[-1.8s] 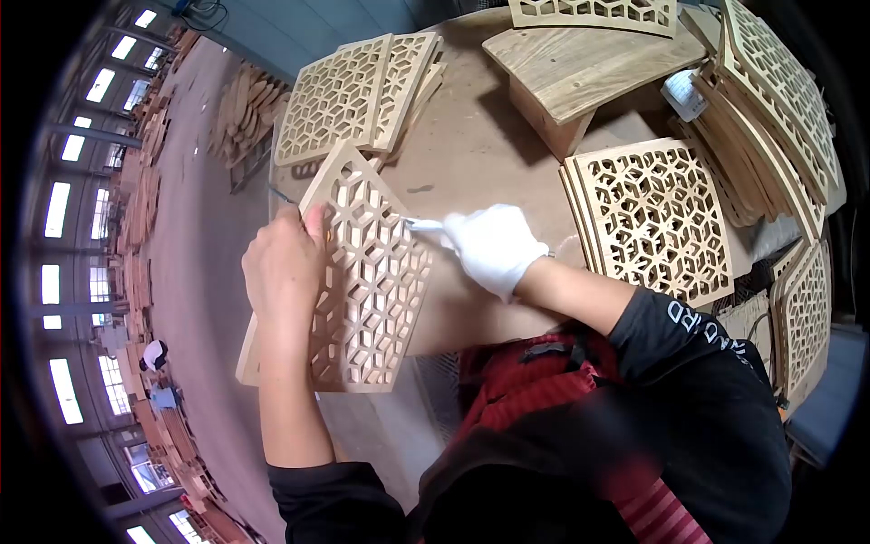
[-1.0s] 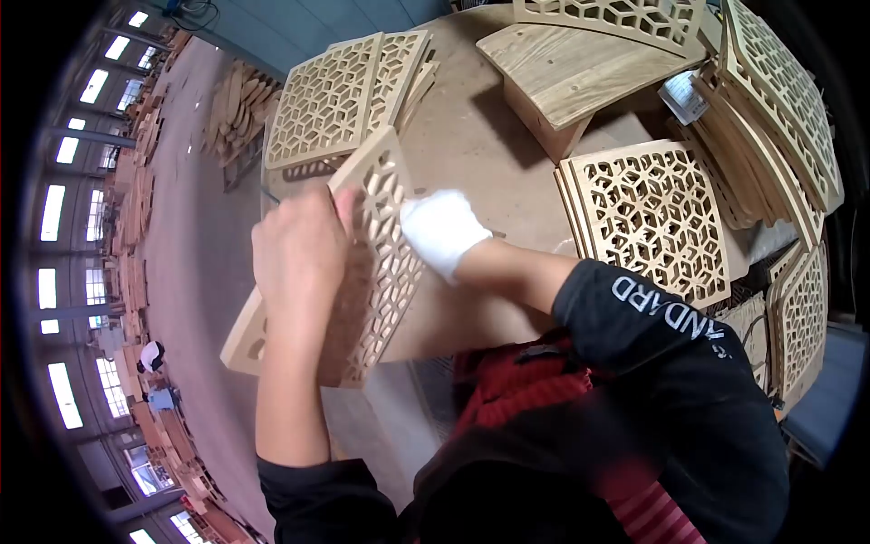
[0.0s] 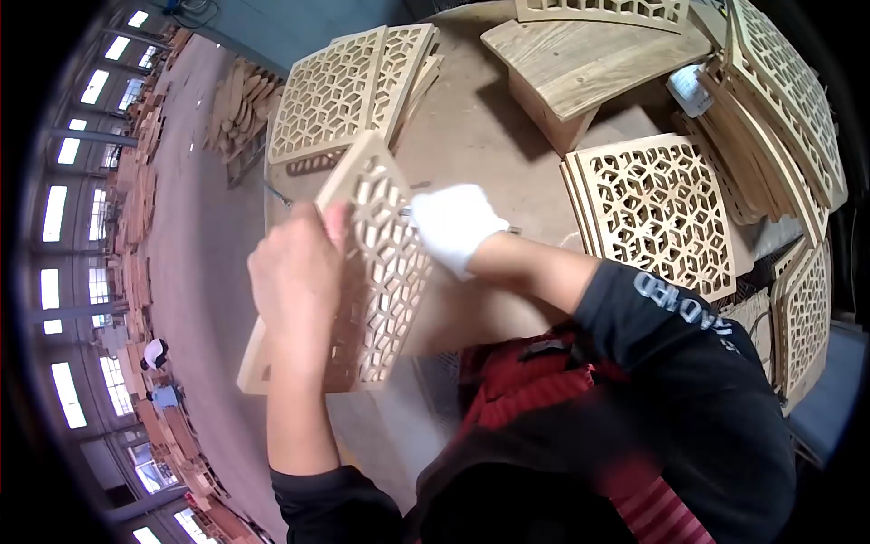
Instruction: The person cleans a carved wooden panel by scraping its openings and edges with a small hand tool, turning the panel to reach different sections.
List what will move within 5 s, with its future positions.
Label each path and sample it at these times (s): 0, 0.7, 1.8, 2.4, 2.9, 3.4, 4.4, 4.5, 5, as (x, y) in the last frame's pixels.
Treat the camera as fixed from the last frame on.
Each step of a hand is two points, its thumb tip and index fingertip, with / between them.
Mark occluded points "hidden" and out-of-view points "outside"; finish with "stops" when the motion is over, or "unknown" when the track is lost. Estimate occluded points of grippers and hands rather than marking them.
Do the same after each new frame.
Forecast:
carved wooden lattice panel: (357, 272) (352, 268) (364, 243) (349, 261) (349, 253) (349, 253) (374, 262) (370, 265) (364, 290)
small hand scraping tool: (411, 214) (482, 239) (442, 244) (432, 251) (423, 236) (412, 234) (438, 246) (479, 267) (458, 248)
left hand: (338, 204)/(309, 232) (317, 190)/(291, 213) (361, 180)/(317, 197) (332, 179)/(299, 204) (339, 166)/(303, 190) (349, 167)/(310, 190) (373, 184)/(338, 208) (363, 186)/(325, 209) (278, 198)/(274, 242)
right hand: (433, 230)/(432, 220) (486, 254)/(500, 258) (454, 254)/(455, 257) (460, 257)/(460, 256) (441, 243)/(449, 239) (436, 250)/(437, 249) (465, 260)/(441, 250) (491, 274)/(476, 263) (474, 268)/(477, 272)

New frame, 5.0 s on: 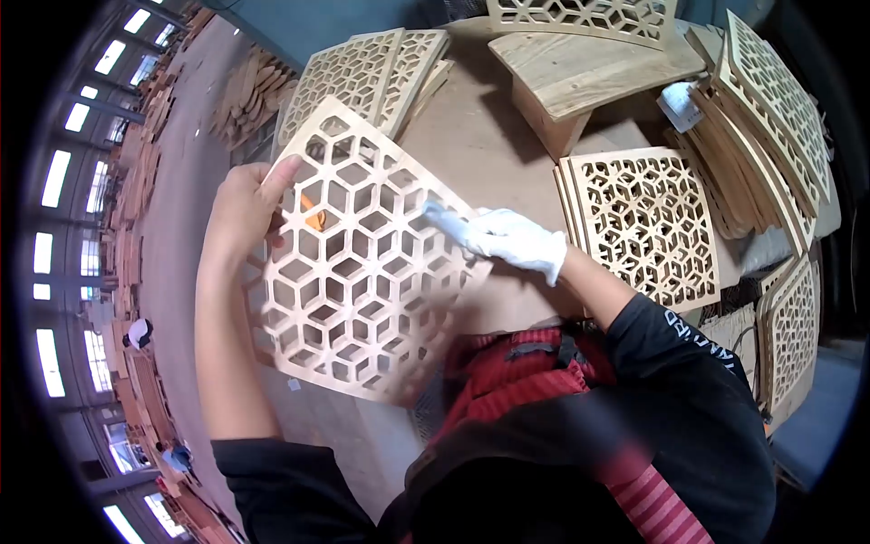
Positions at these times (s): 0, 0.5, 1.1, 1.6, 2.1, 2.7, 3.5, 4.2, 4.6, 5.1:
carved wooden lattice panel: (362, 252) (362, 282) (349, 193) (341, 215) (353, 205) (355, 201) (367, 187) (376, 164) (372, 160) (365, 159)
small hand scraping tool: (453, 226) (452, 215) (479, 178) (436, 250) (412, 229) (412, 220) (406, 208) (456, 233) (433, 215) (406, 208)
left hand: (297, 155)/(285, 198) (275, 202)/(273, 224) (209, 255)/(206, 226) (263, 223)/(246, 201) (295, 174)/(288, 148) (304, 149)/(297, 127) (324, 131)/(316, 111) (322, 119)/(316, 110) (330, 156)/(316, 151) (334, 178)/(314, 159)
right hand: (466, 244)/(468, 251) (464, 234)/(461, 252) (479, 197)/(474, 213) (452, 259)/(462, 261) (412, 245)/(428, 234) (420, 228)/(429, 226) (416, 218)/(421, 220) (480, 245)/(449, 223) (446, 224)/(426, 209) (428, 217)/(419, 211)

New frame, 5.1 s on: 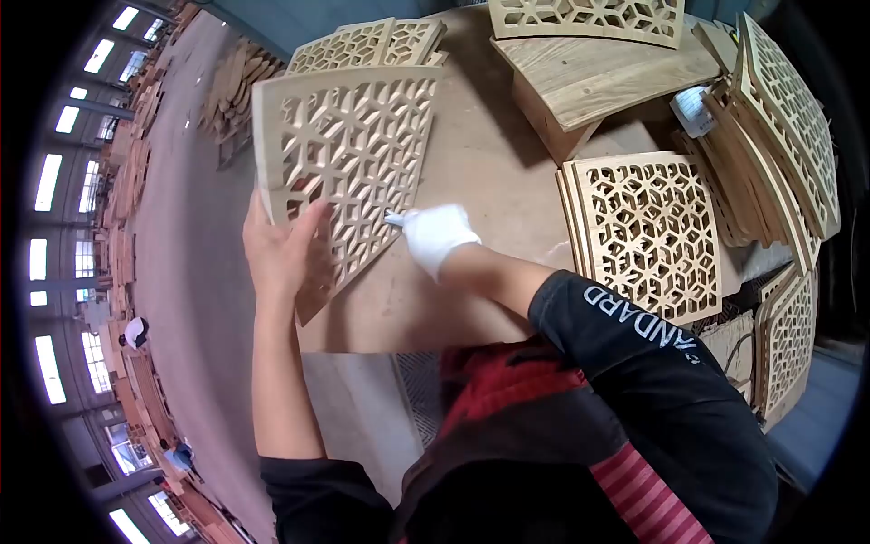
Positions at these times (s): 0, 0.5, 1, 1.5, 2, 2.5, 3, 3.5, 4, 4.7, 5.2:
carved wooden lattice panel: (351, 177) (334, 170) (368, 173) (359, 179) (366, 167) (359, 162) (375, 158) (394, 151) (395, 144) (392, 165) (393, 180)
small hand scraping tool: (398, 220) (403, 220) (424, 234) (426, 233) (422, 233) (424, 228) (433, 235) (445, 232) (435, 226) (436, 241) (424, 248)
left hand: (317, 202)/(294, 180) (293, 186)/(271, 171) (333, 191)/(311, 174) (326, 210)/(297, 190) (330, 212)/(300, 193) (328, 207)/(297, 185) (344, 217)/(308, 191) (358, 208)/(326, 181) (361, 202)/(327, 172) (351, 214)/(292, 175) (354, 250)/(340, 207)
right hand: (422, 231)/(412, 223) (427, 229)/(400, 217) (444, 251)/(434, 241) (439, 251)/(437, 247) (432, 248)/(425, 241) (437, 240)/(428, 235) (449, 249)/(443, 243) (461, 240)/(450, 239) (450, 236)/(446, 234) (451, 248)/(465, 278) (449, 256)/(461, 253)

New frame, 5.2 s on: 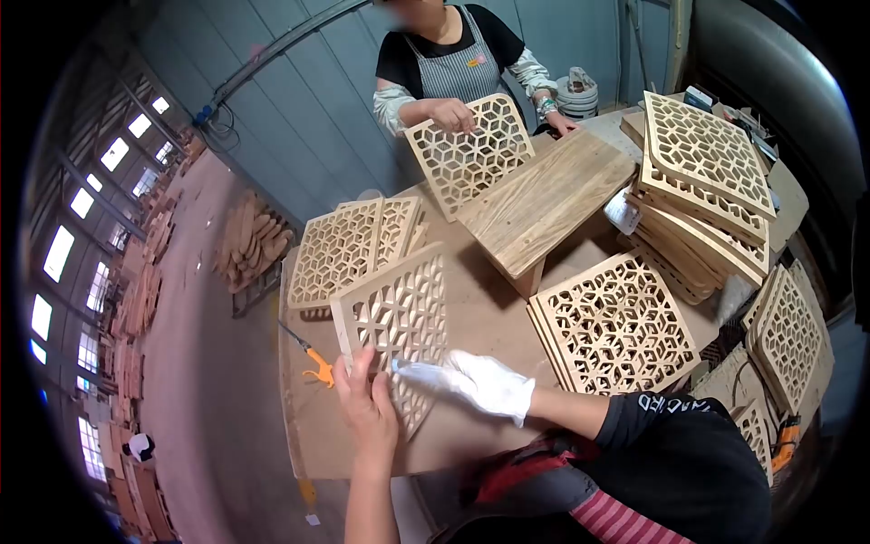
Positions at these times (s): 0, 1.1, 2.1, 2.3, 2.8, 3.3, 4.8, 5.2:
small hand scraping tool: (424, 374) (420, 397) (426, 403) (431, 404) (424, 413) (419, 416) (459, 352) (453, 352)
left hand: (379, 377)/(370, 351) (385, 395)/(385, 400) (411, 408)/(404, 408) (412, 412)/(407, 413) (408, 419)/(408, 423) (410, 418)/(405, 419) (371, 352)/(361, 344) (375, 345)/(362, 333)
right hand: (440, 376)/(450, 375) (434, 397)/(448, 395) (435, 409)/(454, 400) (437, 411)/(446, 401) (421, 418)/(424, 420) (421, 427)/(424, 424) (467, 357)/(455, 350) (458, 359)/(446, 346)

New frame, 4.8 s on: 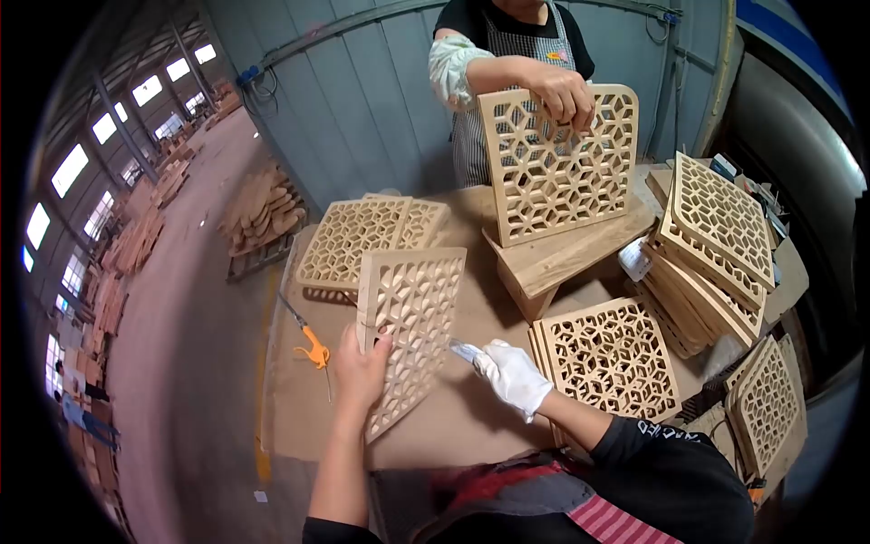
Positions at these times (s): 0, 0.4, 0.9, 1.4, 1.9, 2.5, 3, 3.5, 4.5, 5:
carved wooden lattice panel: (409, 326) (413, 327) (418, 328) (422, 317) (409, 313) (400, 311) (404, 307) (405, 307) (412, 302) (416, 305)
small hand scraping tool: (469, 354) (461, 354) (443, 343) (427, 334) (421, 331) (415, 330) (419, 327) (420, 325) (427, 326) (427, 327)
left hand: (386, 337)/(376, 327) (391, 330)/(380, 317) (398, 332)/(388, 317) (410, 323)/(400, 305) (400, 323)/(390, 304) (389, 317)/(381, 301) (388, 311)/(380, 294) (390, 313)/(382, 295) (401, 312)/(391, 292) (404, 315)/(397, 294)
right hand: (477, 359)/(465, 352) (465, 361)/(455, 348) (448, 353)/(459, 352) (440, 335)/(444, 337) (429, 337)/(428, 335) (423, 333)/(422, 331) (435, 338)/(437, 336) stops

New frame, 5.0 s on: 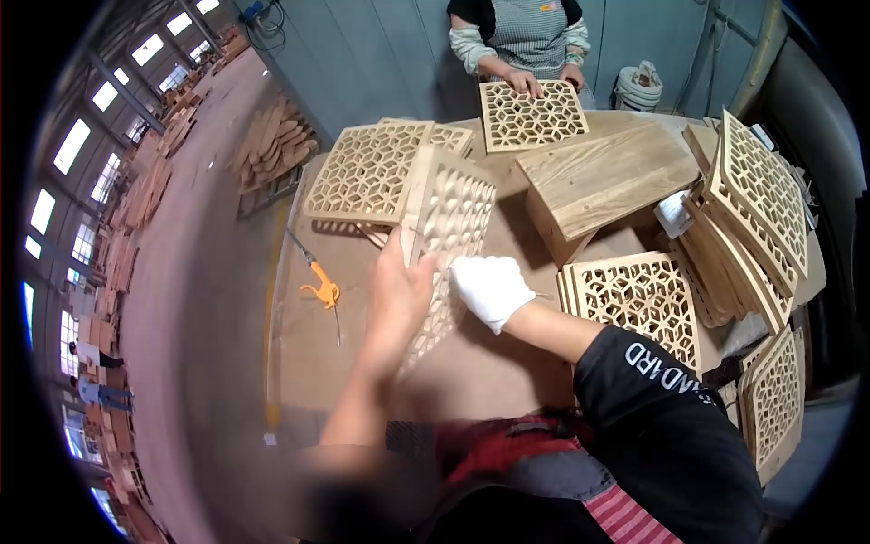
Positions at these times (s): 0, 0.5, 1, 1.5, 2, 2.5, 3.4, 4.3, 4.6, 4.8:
carved wooden lattice panel: (443, 242) (426, 253) (430, 262) (438, 261) (451, 250) (464, 250) (455, 249) (410, 268) (389, 276) (386, 290)
small hand scraping tool: (451, 268) (487, 312) (475, 299) (473, 263) (450, 262) (454, 274) (447, 267) (491, 321) (502, 321) (514, 305)
left hand: (428, 255)/(419, 229) (411, 260)/(404, 240) (408, 260)/(401, 248) (417, 259)/(405, 247) (437, 261)/(428, 243) (437, 275)/(427, 259) (437, 274)/(426, 255) (370, 285)/(358, 268) (320, 282)/(318, 277) (306, 281)/(314, 287)
right hand: (461, 277)/(465, 276) (492, 316)/(487, 314) (478, 315)/(474, 310) (483, 273)/(484, 273) (454, 275)/(460, 281) (469, 290)/(472, 294) (460, 286)/(462, 289) (501, 325)/(506, 343) (506, 328)/(510, 344) (518, 316)/(516, 333)

